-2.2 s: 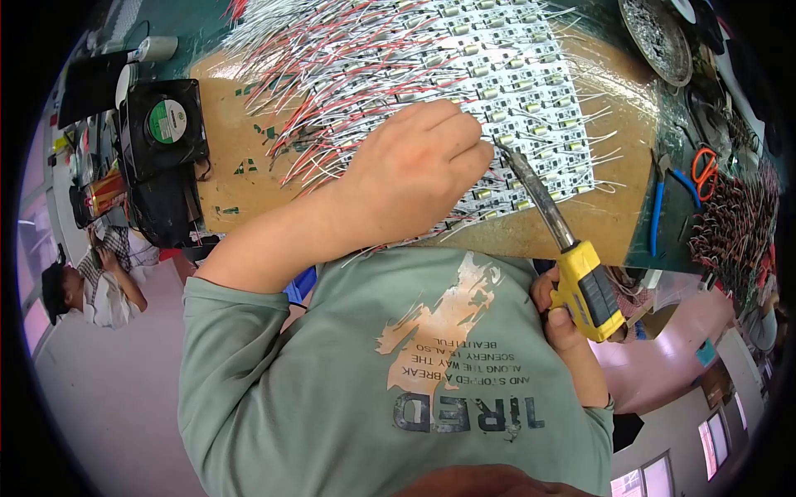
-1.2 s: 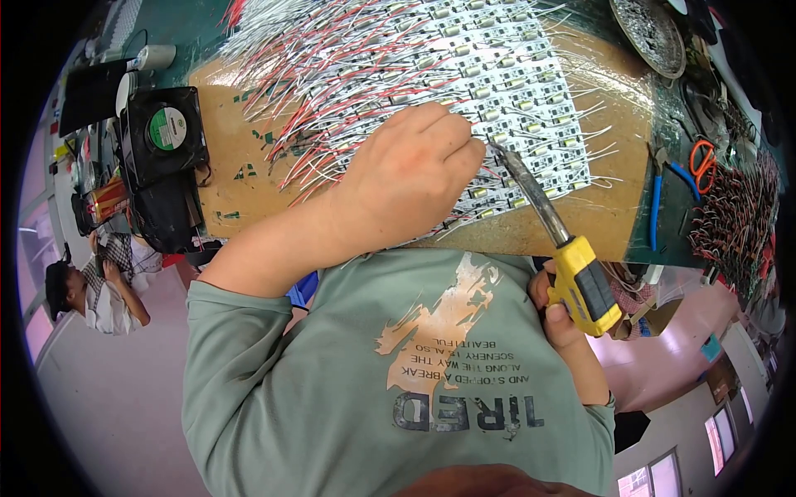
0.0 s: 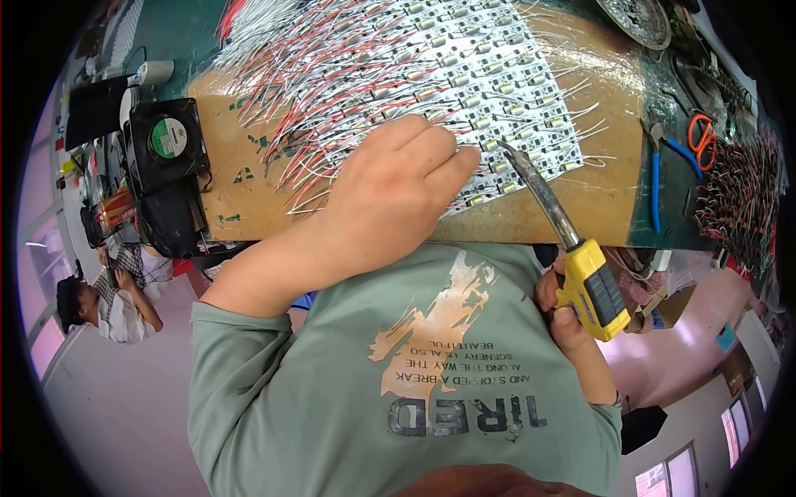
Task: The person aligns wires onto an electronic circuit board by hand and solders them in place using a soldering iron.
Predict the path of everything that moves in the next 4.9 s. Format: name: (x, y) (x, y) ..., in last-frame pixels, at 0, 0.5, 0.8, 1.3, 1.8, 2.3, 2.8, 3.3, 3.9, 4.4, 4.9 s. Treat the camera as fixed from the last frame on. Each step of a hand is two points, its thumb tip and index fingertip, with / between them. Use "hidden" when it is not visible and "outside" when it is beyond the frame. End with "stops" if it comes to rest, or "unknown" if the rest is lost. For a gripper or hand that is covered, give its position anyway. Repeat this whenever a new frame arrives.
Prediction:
yellow soldering gun: (590, 275) (585, 274) (583, 274) (577, 274) (575, 271) (615, 262) (640, 213) (640, 212) (636, 212) (639, 213) (637, 174)
short red wire: hidden hidden hidden hidden hidden hidden hidden hidden outside (307, 26) (543, 223)
left hand: (434, 177)/(467, 156) (451, 173)/(468, 157) (449, 171)/(464, 159) (442, 171)/(452, 163) (444, 174)/(453, 166) (445, 174)/(453, 164) outside (242, 1)/(242, 4) (215, 2)/outside outside (511, 214)/(518, 206)
right hand: (553, 311)/(551, 300) (546, 309)/(548, 300) (543, 309)/(547, 301) (539, 308)/(544, 300) (541, 305)/(543, 294) (579, 309)/(569, 243) (607, 260)/(597, 196) (611, 258)/(596, 192) (604, 263)/(588, 191) (606, 262)/(592, 193) (596, 250)/(578, 161)

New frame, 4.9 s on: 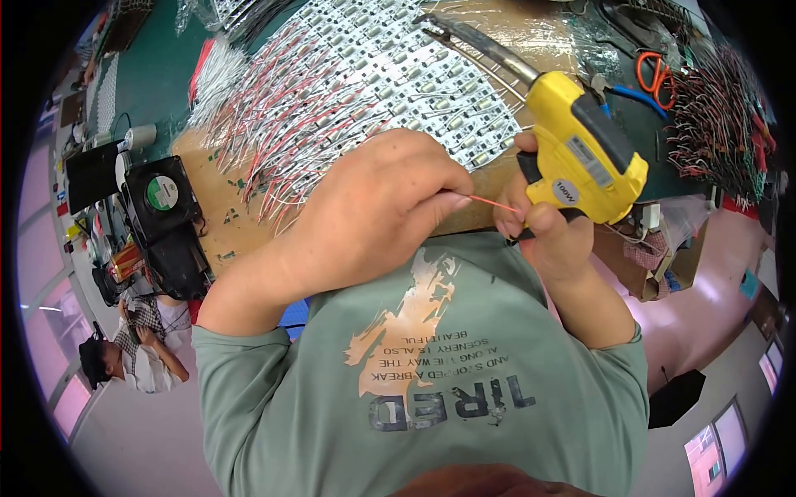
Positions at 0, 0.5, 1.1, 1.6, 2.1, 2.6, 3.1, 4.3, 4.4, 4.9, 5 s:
yellow soldering gun: (572, 127) (545, 157) (558, 261) (565, 248) (545, 208) (551, 212) (560, 257) (557, 264) (557, 264) (568, 269) (570, 275)
short red wire: (485, 201) hidden hidden hidden (489, 265) (494, 265) hidden hidden hidden hidden hidden
left hand: (451, 200)/(454, 190) (438, 202)/(453, 195) (410, 192)/(428, 178) (438, 225)/(446, 216) (466, 290)/(476, 275) (457, 288)/(479, 269) (408, 200)/(427, 184) (415, 195)/(429, 180) stops
right hand: (539, 213)/(517, 134) (502, 252)/(494, 160) (520, 312)/(529, 293) (516, 294)/(526, 285) (494, 268)/(496, 262) (496, 268)/(497, 256) (512, 296)/(523, 287) (521, 300)/(532, 296) (522, 300)/(533, 296) (533, 306)/(542, 299) (536, 309)/(545, 303)

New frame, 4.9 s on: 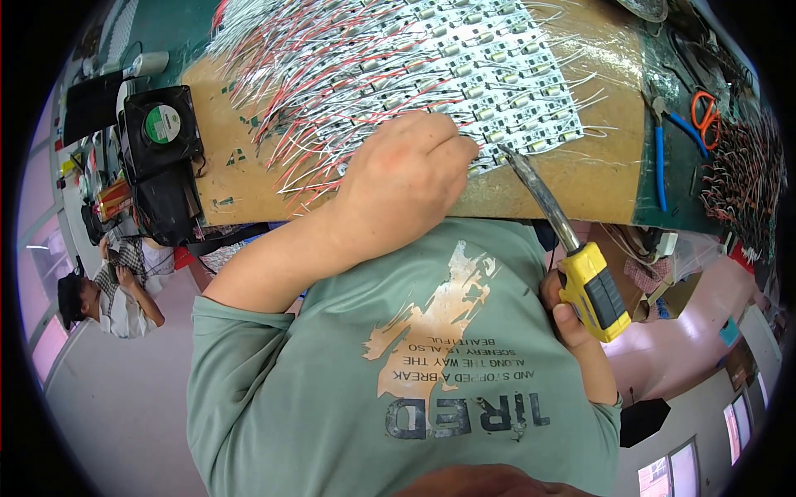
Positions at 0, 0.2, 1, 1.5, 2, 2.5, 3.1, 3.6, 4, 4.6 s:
yellow soldering gun: (590, 277) (590, 284) (579, 288) (584, 290) (708, 213) (705, 97) (690, 93) stops
thin metal rod: hidden hidden hidden hidden hidden hidden hidden hidden (547, 211) (546, 182)
left hand: (454, 165)/(472, 152) (455, 164)/(473, 153) (459, 185)/(485, 174) unknown
right hand: (546, 307)/(553, 300) (548, 310)/(555, 306) (537, 313)/(545, 307) (545, 314)/(550, 302) (697, 249)/(664, 188) (709, 116)/(674, 113) unknown

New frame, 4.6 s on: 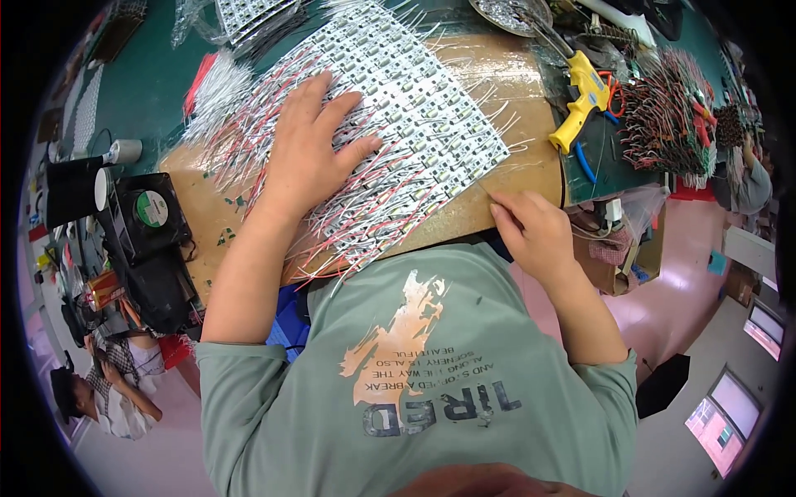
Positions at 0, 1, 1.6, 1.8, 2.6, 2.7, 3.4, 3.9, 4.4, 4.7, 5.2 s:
thin metal rod: (491, 199) (466, 164) (403, 91) (379, 74) (369, 53) (360, 47) (400, 45) (593, 25) (697, 54) (672, 42) hidden
left hand: (365, 139)/(353, 95) (367, 140)/(351, 89) (372, 142)/(350, 88) (372, 141)/(346, 87) (370, 142)/(339, 111) (369, 140)/(339, 111) (357, 141)/(332, 119) stops
right hand: (498, 213)/(496, 198) (488, 189)/(485, 177) (430, 120)/(432, 119) (414, 117)/(412, 112) (394, 74)/(398, 73) (383, 71)/(387, 70) (435, 81)/(434, 71) (694, 101)/(683, 75) (658, 28)/(649, 30) (689, 36)/(700, 52) (635, 109)/(639, 111)

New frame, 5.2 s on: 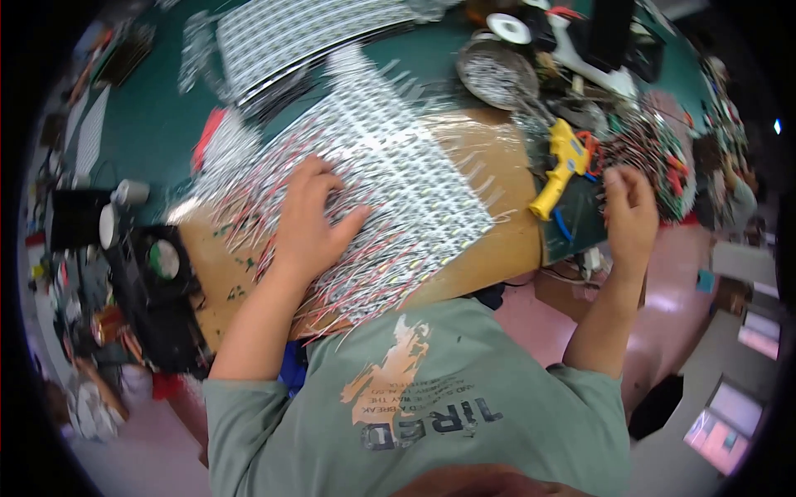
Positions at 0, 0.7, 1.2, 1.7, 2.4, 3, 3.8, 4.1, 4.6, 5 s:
yellow soldering gun: (566, 147) (585, 148) (578, 131) (547, 142) (544, 141) (544, 143) (541, 143) (541, 144) (537, 144) (544, 147)
small bunch of black wires: hidden hidden hidden hidden hidden hidden hidden hidden (289, 97) (328, 90)
left hand: (358, 210)/(338, 186) (342, 194)/(328, 174) (285, 106)/(282, 106) (284, 106)/(280, 101) (280, 97)/(281, 91) (245, 75)/(252, 71) (262, 97)/(264, 99) (268, 92)/(267, 93) (280, 98)/(275, 94) (317, 100)/(313, 95)
right hand: (614, 175)/(618, 173) (569, 182)/(579, 184) (555, 179)/(548, 144) (518, 190)/(518, 155) (518, 188)/(518, 158) (518, 189)/(517, 158) (516, 189)/(515, 162) (514, 191)/(517, 166) (512, 191)/(512, 165) (517, 191)/(517, 171)

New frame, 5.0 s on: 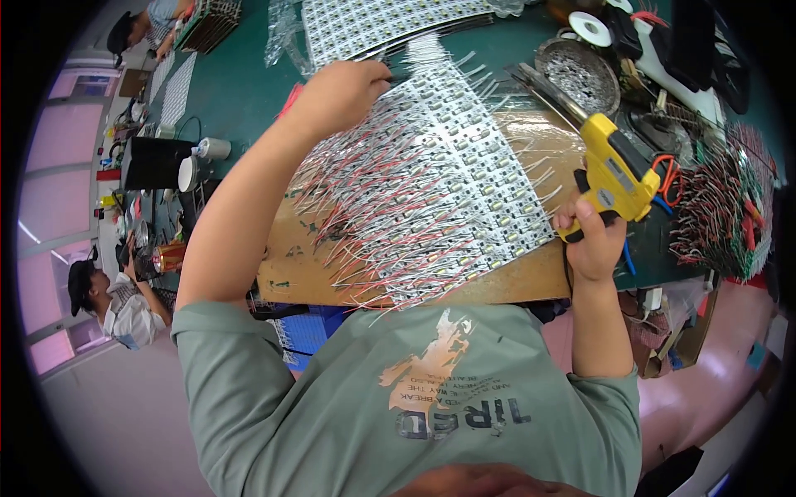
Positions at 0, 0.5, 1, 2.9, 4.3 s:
yellow soldering gun: (609, 158) (549, 96) (548, 105) (490, 107) (506, 125)
small bunch of black wires: (397, 77) (521, 217) (405, 80) (405, 92) (413, 97)
left hand: (385, 86)/(383, 81) (502, 222)/(505, 212) (402, 92)/(403, 83) (399, 96)/(401, 89) (404, 105)/(409, 97)
right hand: (577, 203)/(581, 181) (524, 147)/(527, 125) (528, 161)/(529, 144) (479, 154)/(484, 147) (492, 172)/(494, 155)

